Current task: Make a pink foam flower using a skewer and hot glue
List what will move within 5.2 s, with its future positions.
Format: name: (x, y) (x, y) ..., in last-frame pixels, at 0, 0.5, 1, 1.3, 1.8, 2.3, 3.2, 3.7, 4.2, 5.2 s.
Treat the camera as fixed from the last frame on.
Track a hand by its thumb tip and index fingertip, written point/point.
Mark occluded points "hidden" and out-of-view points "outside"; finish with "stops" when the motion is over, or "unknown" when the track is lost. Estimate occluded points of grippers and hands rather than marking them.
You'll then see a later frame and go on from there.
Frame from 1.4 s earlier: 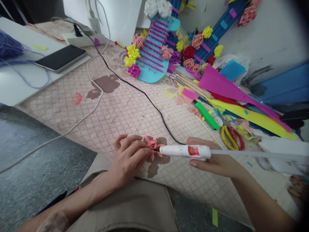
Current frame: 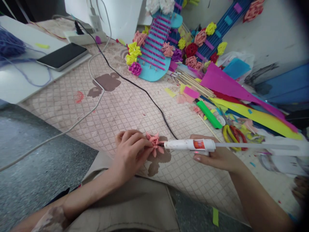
white hot glue gun: (193, 145) (196, 142) (198, 106) (183, 87) (179, 86) (180, 87) (180, 87) (180, 89) (182, 89) (182, 91)
left hand: (153, 146)/(153, 147) (154, 143)/(152, 145) (153, 142)/(152, 144) (152, 142)/(151, 144) (152, 142)/(151, 144) (152, 143)/(151, 144) (152, 142)/(152, 145) (153, 142)/(152, 145) (152, 142)/(152, 145) (150, 141)/(150, 142)
right hand: (191, 157)/(195, 154) (193, 154)/(192, 150) (192, 115)/(189, 116) (179, 94)/(177, 98) (175, 95)/(177, 92) (180, 98)/(180, 94) (180, 100)/(182, 93) (182, 104)/(183, 95) (186, 107)/(191, 95) (165, 150)/(156, 148)

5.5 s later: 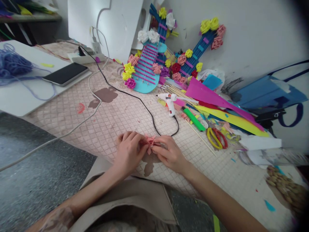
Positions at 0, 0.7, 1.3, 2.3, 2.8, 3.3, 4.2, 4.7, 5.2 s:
wooden skewer: (201, 138) (201, 138) (201, 138) (201, 138) (200, 136) (175, 140) (166, 146) stops
left hand: (146, 145)/(145, 145) (145, 143)/(145, 144) (148, 149)/(146, 152) (144, 146)/(142, 148) (144, 145)/(143, 148) (145, 148)/(144, 147) (148, 148)/(148, 149) stops
right hand: (157, 151)/(150, 150) (158, 151)/(150, 149) (158, 152)/(150, 149) (189, 131)/(185, 128) (195, 129)/(194, 130) (172, 143)/(167, 141) (159, 149)/(155, 148) stops

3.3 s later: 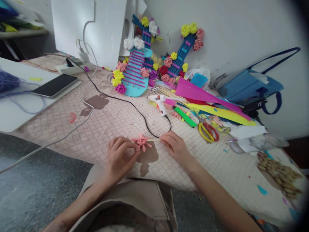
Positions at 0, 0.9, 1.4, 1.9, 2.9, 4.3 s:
wooden skewer: (167, 139) (159, 146) (158, 146) (160, 146) (164, 147) (167, 147)
right hand: (164, 141)/(160, 140) (152, 149)/(148, 149) (152, 149)/(148, 148) (151, 149)/(147, 149) (147, 150)/(143, 148) (147, 148)/(143, 148)

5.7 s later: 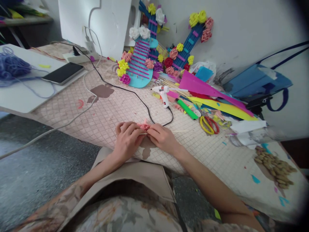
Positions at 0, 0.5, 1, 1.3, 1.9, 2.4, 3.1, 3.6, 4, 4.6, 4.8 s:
wooden skewer: (165, 133) (166, 133) (167, 133) (167, 133) (168, 133) (168, 135) (167, 135) (168, 135) (171, 137) (189, 128) (193, 129)
right hand: (149, 134)/(146, 135) (149, 135)/(147, 135) (149, 136)/(146, 135) (150, 137)/(145, 136) (150, 137)/(145, 135) (149, 137)/(147, 136) (150, 136)/(148, 136) (150, 136)/(148, 137) (160, 137)/(157, 137) (186, 125)/(184, 124) (179, 125)/(177, 123)

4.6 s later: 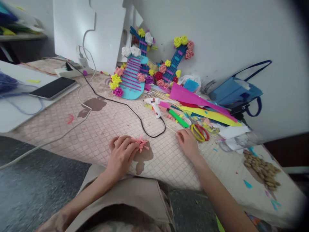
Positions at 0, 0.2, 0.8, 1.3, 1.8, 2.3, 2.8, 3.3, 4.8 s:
white hot glue gun: (155, 104) (155, 104) (155, 104) (155, 104) (155, 102) (173, 126) (166, 141) stops
right hand: (178, 134)/(176, 134) (172, 135)/(169, 134) (143, 152)/(142, 153) (157, 130)/(157, 131) (153, 108)/(154, 108) (168, 135)/(167, 132) (165, 150)/(170, 149) (164, 150)/(169, 149) (165, 149)/(172, 147)

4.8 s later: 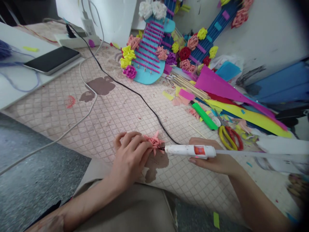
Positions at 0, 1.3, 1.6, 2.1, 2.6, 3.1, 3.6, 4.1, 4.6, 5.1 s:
white hot glue gun: (193, 151) (184, 94) (181, 90) (181, 89) (185, 91) stops
right hand: (188, 159)/(197, 158) (180, 103)/(181, 100) (180, 99)/(180, 97) (181, 101)/(183, 93) (163, 146)/(163, 132) (161, 146)/(159, 133) (161, 147)/(159, 134) (170, 144)/(165, 138) (174, 142)/(167, 143) (178, 140)/(172, 146)

